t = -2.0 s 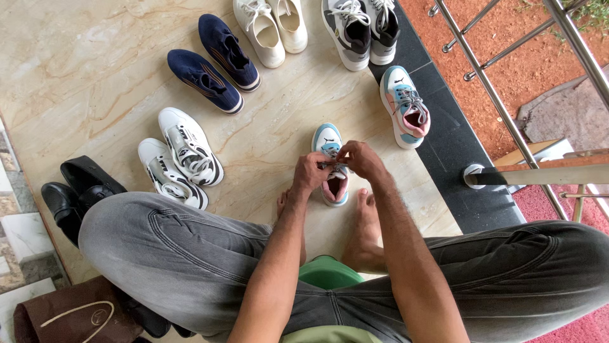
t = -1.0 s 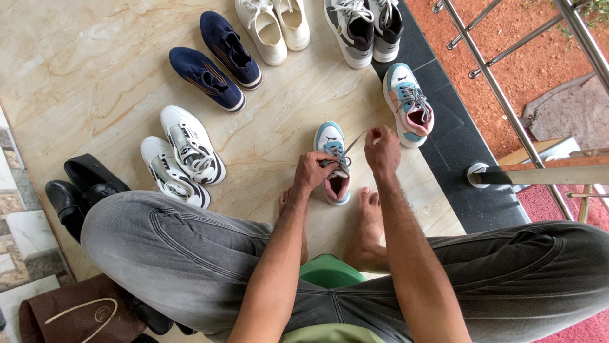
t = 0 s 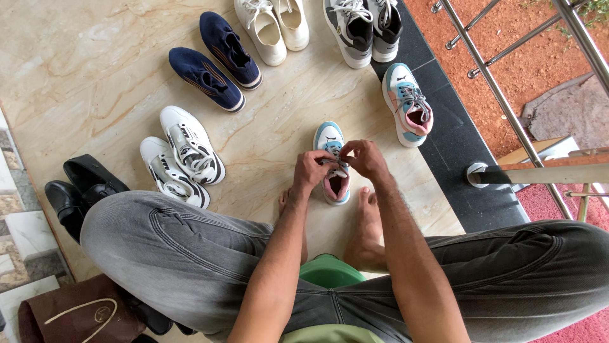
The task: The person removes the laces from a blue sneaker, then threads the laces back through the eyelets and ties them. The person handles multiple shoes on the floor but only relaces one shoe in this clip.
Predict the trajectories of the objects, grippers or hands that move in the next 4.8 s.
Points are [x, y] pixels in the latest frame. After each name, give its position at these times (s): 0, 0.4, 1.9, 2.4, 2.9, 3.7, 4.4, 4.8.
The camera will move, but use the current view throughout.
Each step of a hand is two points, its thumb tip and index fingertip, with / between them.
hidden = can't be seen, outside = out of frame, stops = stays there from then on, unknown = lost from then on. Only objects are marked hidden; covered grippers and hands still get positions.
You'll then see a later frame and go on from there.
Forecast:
white, blue and pink sneaker: [332, 163] [332, 163] [344, 137] [366, 107] [368, 105] [320, 104] [333, 116] [335, 126]
left hand: [335, 164]/[334, 159] [332, 168]/[330, 163] [307, 138]/[315, 139] [323, 140]/[328, 142] [337, 144]/[341, 143] [292, 101]/[303, 98] [316, 103]/[310, 100] [321, 110]/[318, 112]
right hand: [344, 158]/[341, 153] [350, 158]/[351, 151] [352, 154]/[346, 125] [394, 130]/[392, 124] [401, 98]/[389, 96] [322, 145]/[324, 126] [316, 150]/[332, 142] [322, 160]/[329, 158]

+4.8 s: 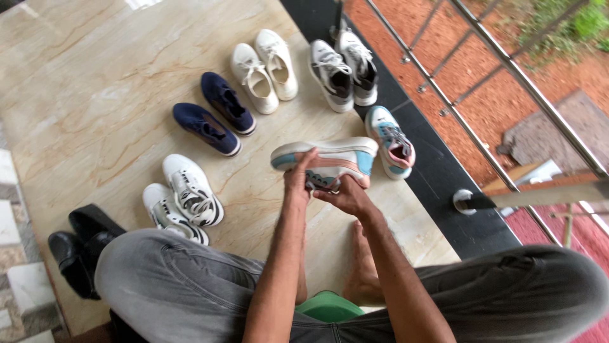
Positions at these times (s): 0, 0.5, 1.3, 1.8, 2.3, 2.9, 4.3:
white, blue and pink sneaker: [326, 164] [308, 177] [309, 175] [309, 176] [311, 182] [285, 185] [297, 177]
left hand: [312, 152]/[310, 153] [282, 147]/[264, 151] [285, 143]/[282, 141] [289, 143]/[283, 146] [276, 156]/[276, 169] [239, 175]/[252, 177] [274, 161]/[261, 166]
right hand: [317, 197]/[323, 195] [334, 176]/[318, 176] [341, 173]/[319, 176] [328, 188]/[321, 181] [295, 196]/[293, 191] [268, 213]/[276, 220] [293, 197]/[292, 193]

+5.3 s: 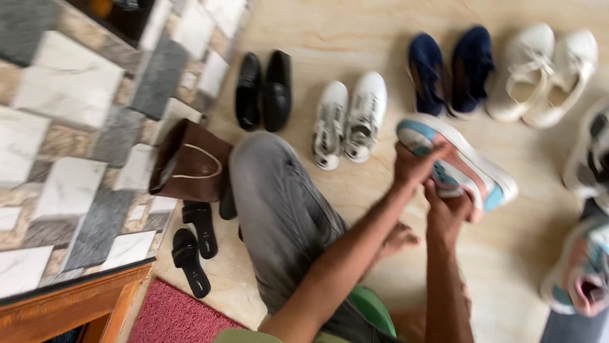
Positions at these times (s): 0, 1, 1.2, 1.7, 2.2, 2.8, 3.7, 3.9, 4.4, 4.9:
white, blue and pink sneaker: [457, 167] [476, 178] [478, 179] [477, 182] [481, 185] [472, 192] [542, 236] [540, 240] [536, 231] [534, 229]
left hand: [449, 144]/[414, 139] [468, 152]/[460, 146] [461, 144]/[442, 138] [460, 144]/[443, 139] [469, 151]/[441, 137] [465, 152]/[428, 150] [460, 187]/[447, 182] [458, 187]/[448, 184] [458, 198]/[452, 196] [455, 204]/[452, 203]
right hand: [430, 184]/[439, 177] [450, 195]/[454, 192] [445, 195]/[439, 198] [435, 193]/[430, 199] [433, 192]/[435, 197] [442, 198]/[443, 200] [525, 248]/[534, 246] [522, 258]/[527, 257] [529, 259]/[531, 261] [517, 261]/[510, 255]

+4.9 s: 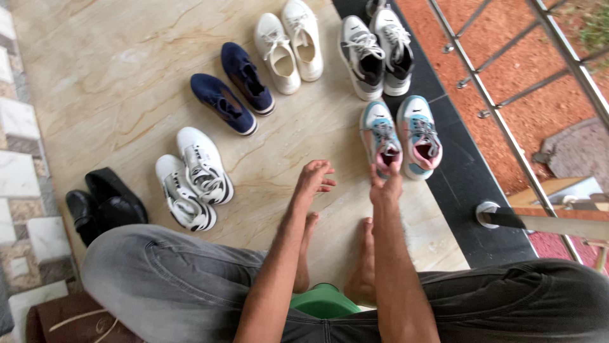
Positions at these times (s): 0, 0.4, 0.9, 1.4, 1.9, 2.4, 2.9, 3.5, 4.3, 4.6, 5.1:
white, blue and pink sneaker: [381, 136] [387, 131] [400, 124] [368, 118] stops
navy sneaker with orange stripes (right shoe): [247, 78] [247, 78] [247, 78] [247, 78] [247, 78] [234, 70] [262, 99] [320, 166] [310, 163] [303, 162] [303, 162]
navy sneaker with orange stripes (left shoe): [223, 104] [223, 104] [223, 104] [223, 104] [223, 104] [205, 97] [223, 111] [262, 153] stops
dark navy shoelace: hidden hidden hidden hidden hidden hidden hidden hidden [319, 170] [318, 137] [353, 181]
left hand: [327, 163]/[328, 163] [328, 162]/[329, 165] [325, 163]/[325, 163] [305, 164]/[305, 164] [268, 127]/[260, 106] [263, 108]/[250, 79] [283, 138]/[289, 126] [316, 184]/[311, 169] [310, 164]/[313, 167] [301, 135]/[319, 149] [327, 212]/[339, 213]
right hand: [397, 162]/[394, 161] [400, 156]/[399, 158] [423, 149]/[430, 140] [341, 147]/[341, 143] [296, 186]/[296, 180] [301, 191]/[303, 184] [303, 185]/[305, 179] [324, 187]/[343, 168] [323, 171]/[324, 173] [324, 146]/[323, 145] [381, 128]/[376, 127]

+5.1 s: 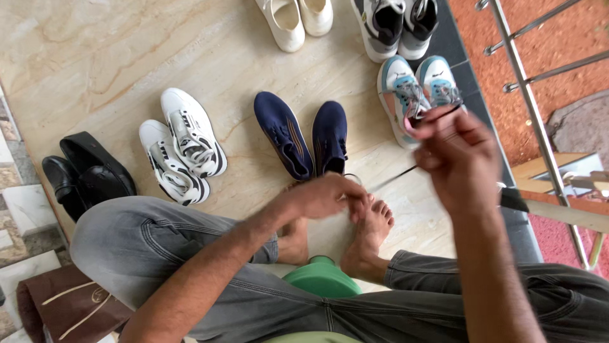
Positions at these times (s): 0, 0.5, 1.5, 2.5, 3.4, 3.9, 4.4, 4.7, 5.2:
dark navy shoelace: [395, 177] [449, 146] [374, 160] [367, 156] [362, 160] [314, 130] [375, 181] [398, 175] [411, 174]
left hand: [357, 207]/[370, 207] [295, 129]/[300, 134] [349, 156]/[346, 159] [339, 141]/[363, 159] [281, 126]/[279, 116] [110, 72]/[120, 77] [379, 162]/[378, 159] [351, 170]/[335, 149] [279, 153]/[274, 152]
right hand: [440, 122]/[435, 120] [509, 131]/[501, 133] [393, 167]/[385, 167] [367, 178]/[353, 176] [400, 192]/[395, 195] [483, 185]/[479, 187] [372, 165]/[365, 156] [415, 134]/[407, 134] [436, 132]/[431, 137]

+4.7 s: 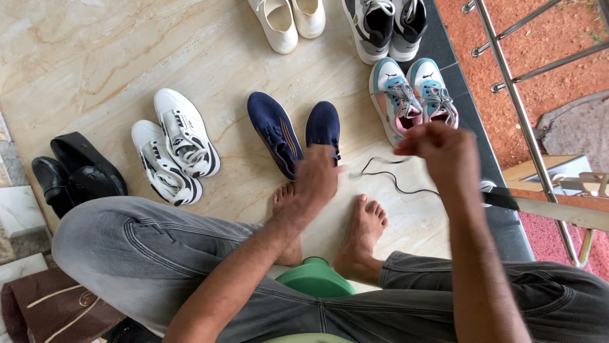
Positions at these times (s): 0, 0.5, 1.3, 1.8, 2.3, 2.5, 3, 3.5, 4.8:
navy sneaker with orange stripes (right shoe): [324, 141] [324, 141] [324, 141] [323, 147] [324, 148] [325, 148] [323, 149] [317, 136] [353, 125]
navy sneaker with orange stripes (left shoe): [276, 134] [277, 135] [261, 114] [251, 117] stops
dark navy shoelace: [392, 176] [406, 175] [405, 177] [401, 179] [402, 178] [402, 178] [401, 181] [401, 181] [373, 186]
left hand: [347, 169]/[331, 148] [276, 150]/[271, 149] [260, 153]/[257, 153] [329, 149]/[342, 163] [330, 157]/[335, 158] [324, 152]/[330, 148] [336, 149]/[344, 149] [307, 141]/[316, 136] [352, 145]/[347, 136]
right hand: [411, 135]/[403, 134] [432, 134]/[427, 138] [419, 151]/[419, 154] [415, 155]/[412, 158] [410, 156]/[408, 157] [407, 158]/[404, 160] [401, 159]/[399, 162] [402, 160]/[398, 163] [364, 146]/[359, 134]

